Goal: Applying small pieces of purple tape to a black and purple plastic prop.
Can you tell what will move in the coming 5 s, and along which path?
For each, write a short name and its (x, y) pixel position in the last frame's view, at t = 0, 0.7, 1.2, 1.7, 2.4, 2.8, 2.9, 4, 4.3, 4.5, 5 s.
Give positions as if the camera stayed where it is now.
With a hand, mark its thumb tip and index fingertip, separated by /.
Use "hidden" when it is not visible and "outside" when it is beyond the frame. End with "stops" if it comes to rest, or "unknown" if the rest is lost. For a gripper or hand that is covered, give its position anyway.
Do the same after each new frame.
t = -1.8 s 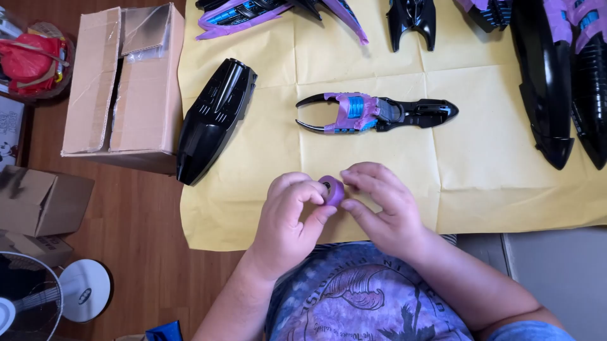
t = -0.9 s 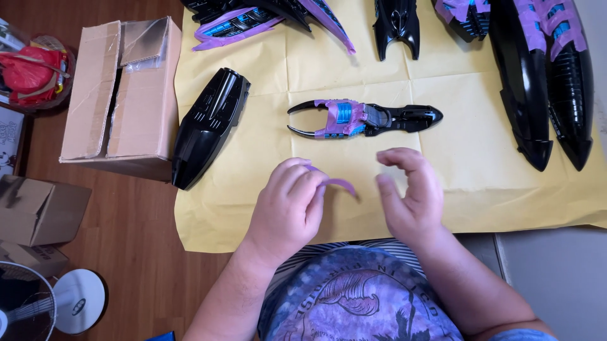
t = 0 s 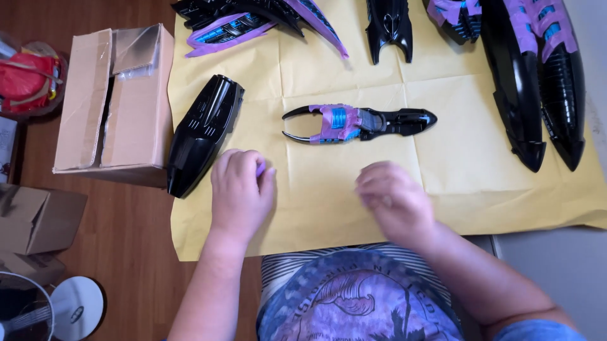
purple tape roll: (260, 169) (243, 157) stops
black and purple pronged prop: (359, 123) (362, 125) (354, 134) (349, 133) stops
piece of purple tape: hidden (408, 142) (376, 135) (369, 134) (369, 131) (370, 132) (371, 133) (368, 140) stops
left hand: (272, 171)/(260, 168) (343, 150)/(345, 109) (341, 160)/(339, 129) stops
right hand: (365, 193)/(360, 193) (402, 139)/(408, 131) (373, 133)/(373, 125) (368, 130)/(367, 123) (369, 128)/(367, 122) (368, 132)/(368, 123) (368, 133)/(368, 123) (368, 138)/(369, 129) stops

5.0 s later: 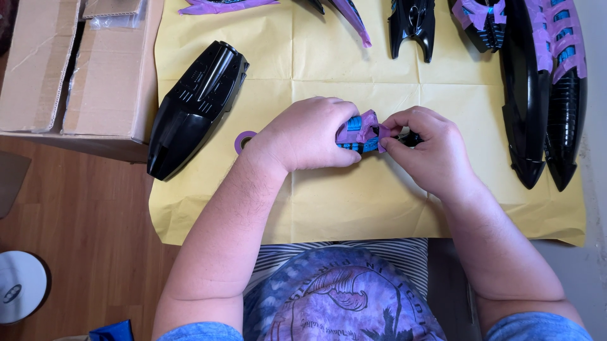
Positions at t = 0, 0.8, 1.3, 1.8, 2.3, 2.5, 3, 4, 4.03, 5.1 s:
purple tape roll: (245, 142) (245, 142) (245, 142) (245, 142) (245, 142) (245, 142) (245, 142) (245, 142) (245, 142) (320, 204)
black and purple pronged prop: (371, 133) (371, 133) (371, 132) (371, 134) (372, 135) (373, 136) (373, 136) (375, 143) (376, 140) (386, 140)
left hand: (354, 157)/(353, 126) (353, 157)/(353, 128) (353, 157)/(352, 130) (354, 156)/(354, 130) (353, 156)/(352, 132) (353, 158)/(351, 131) (353, 158)/(354, 130) (350, 167)/(362, 121) (350, 172)/(360, 117) (334, 221)/(326, 213)
right hand: (386, 138)/(385, 126) (394, 134)/(384, 123) (376, 151)/(382, 144) (379, 147)/(383, 154) (380, 143)/(386, 149) (385, 142)/(390, 150) (380, 152)/(390, 150) (371, 167)/(386, 127) (376, 166)/(391, 126) (339, 204)/(340, 206)

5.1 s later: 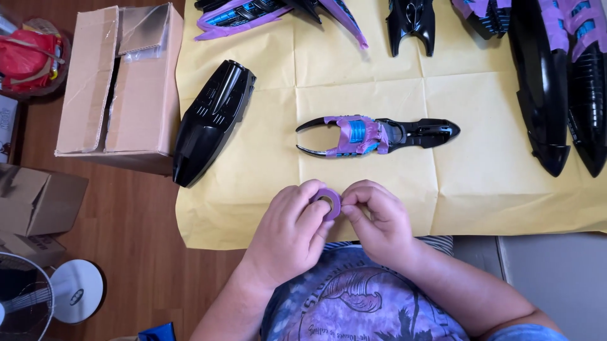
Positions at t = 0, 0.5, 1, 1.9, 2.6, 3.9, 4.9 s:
purple tape roll: (325, 204) (332, 195) (274, 167) (265, 151) stops
black and purple pronged prop: (378, 135) (378, 135) (378, 135) (376, 146) (371, 148) stops
piece of purple tape: hidden (358, 197) (378, 173) (408, 136) (383, 143) stops
left hand: (335, 218)/(328, 211) (348, 203)/(328, 214) (283, 164)/(273, 180) (357, 172)/(354, 136) (354, 170)/(351, 139) (352, 169)/(352, 139) (351, 169)/(348, 144)
right hand: (343, 203)/(343, 204) (355, 202)/(359, 177) (388, 224)/(383, 228) (410, 135)/(411, 134) (392, 140)/(380, 122) (389, 142)/(381, 121) (389, 145)/(379, 118)

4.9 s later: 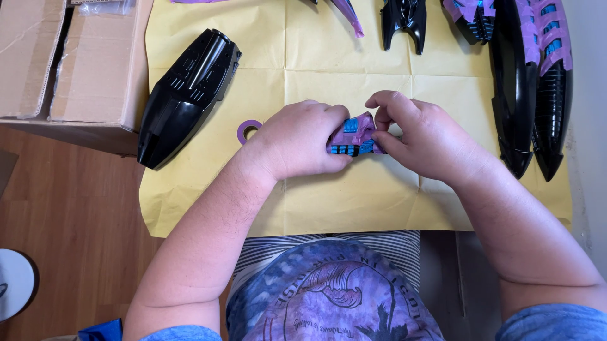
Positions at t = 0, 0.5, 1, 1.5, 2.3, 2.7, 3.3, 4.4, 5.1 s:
purple tape roll: (249, 132) (249, 132) (249, 132) (249, 132) (249, 132) (249, 132) (263, 140) (325, 189) (254, 132)
black and purple pronged prop: (366, 136) (367, 138) (368, 137) (369, 135) (370, 138) (367, 120) (374, 117) stops
left hand: (342, 157)/(339, 131) (343, 159)/(341, 132) (344, 158)/(344, 128) (345, 161)/(345, 126) (345, 164)/(346, 126) (338, 150)/(348, 98) (272, 153)/(265, 147) (346, 200)/(323, 207) (337, 149)/(348, 92)
right hand: (379, 136)/(373, 107) (372, 128)/(373, 102) (391, 120)/(392, 119) (382, 129)/(379, 129) (378, 137)/(382, 138) (410, 127)/(410, 123) (398, 149)/(396, 143) (346, 198)/(348, 202) (404, 134)/(416, 109)

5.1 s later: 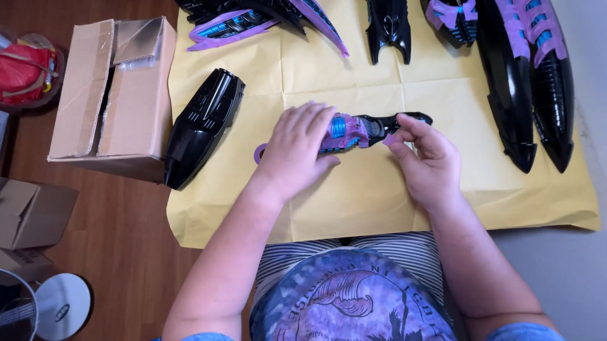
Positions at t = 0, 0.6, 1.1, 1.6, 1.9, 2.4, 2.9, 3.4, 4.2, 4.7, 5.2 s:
purple tape roll: (261, 153) (261, 153) (261, 153) (261, 153) (261, 153) (261, 153) (261, 153) (261, 153) (261, 153) (266, 160) (312, 192)
piece of purple tape: (389, 139) (360, 135) (356, 127) (356, 128) (356, 128) (358, 127) hidden hidden hidden hidden hidden
left hand: (334, 161)/(335, 110) (343, 161)/(343, 128) (342, 160)/(343, 127) (340, 161)/(343, 128) (340, 161)/(343, 127) (340, 160)/(341, 127) (342, 162)/(344, 128) (342, 164)/(342, 129) (341, 161)/(342, 122) (278, 170)/(268, 153) (320, 203)/(310, 198)
right hand: (394, 142)/(401, 118) (364, 135)/(361, 133) (359, 136)/(355, 114) (362, 131)/(357, 118) (361, 135)/(359, 118) (362, 131)/(360, 110) (369, 131)/(370, 132) (368, 135)/(374, 119) (378, 129)/(381, 110) (429, 161)/(431, 162) (332, 198)/(332, 176)

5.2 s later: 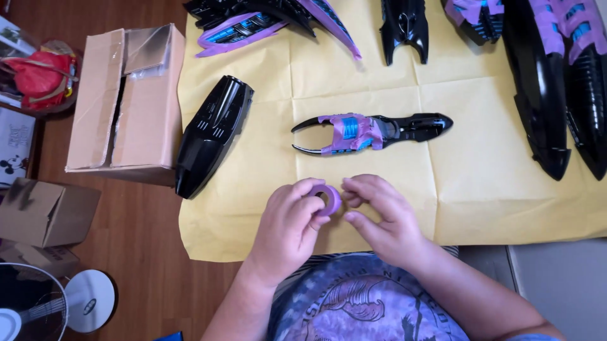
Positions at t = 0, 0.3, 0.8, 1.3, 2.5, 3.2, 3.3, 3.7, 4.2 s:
purple tape roll: (323, 200) (333, 207) (324, 197) (325, 209) hidden (271, 161) stops
black and purple pronged prop: (372, 131) (372, 131) (372, 131) (372, 131) (376, 132) (376, 128) (370, 125) (366, 122) (357, 119)
piece of purple tape: hidden hidden (347, 195) hidden (437, 213) (420, 197) (419, 190) (401, 164) (387, 139)
left hand: (331, 214)/(321, 208) (345, 221)/(334, 215) (339, 207)/(321, 211) (339, 220)/(317, 225) (338, 158)/(349, 101) (380, 193)/(360, 129) (370, 192)/(355, 132) (371, 191)/(360, 135) (363, 185)/(360, 135)
right hand: (345, 208)/(344, 184) (354, 204)/(355, 209) (372, 207)/(376, 176) (343, 211)/(344, 208) (434, 213)/(434, 210) (423, 194)/(421, 187) (421, 188)/(421, 183) (399, 160)/(403, 159) (386, 140)/(391, 143)

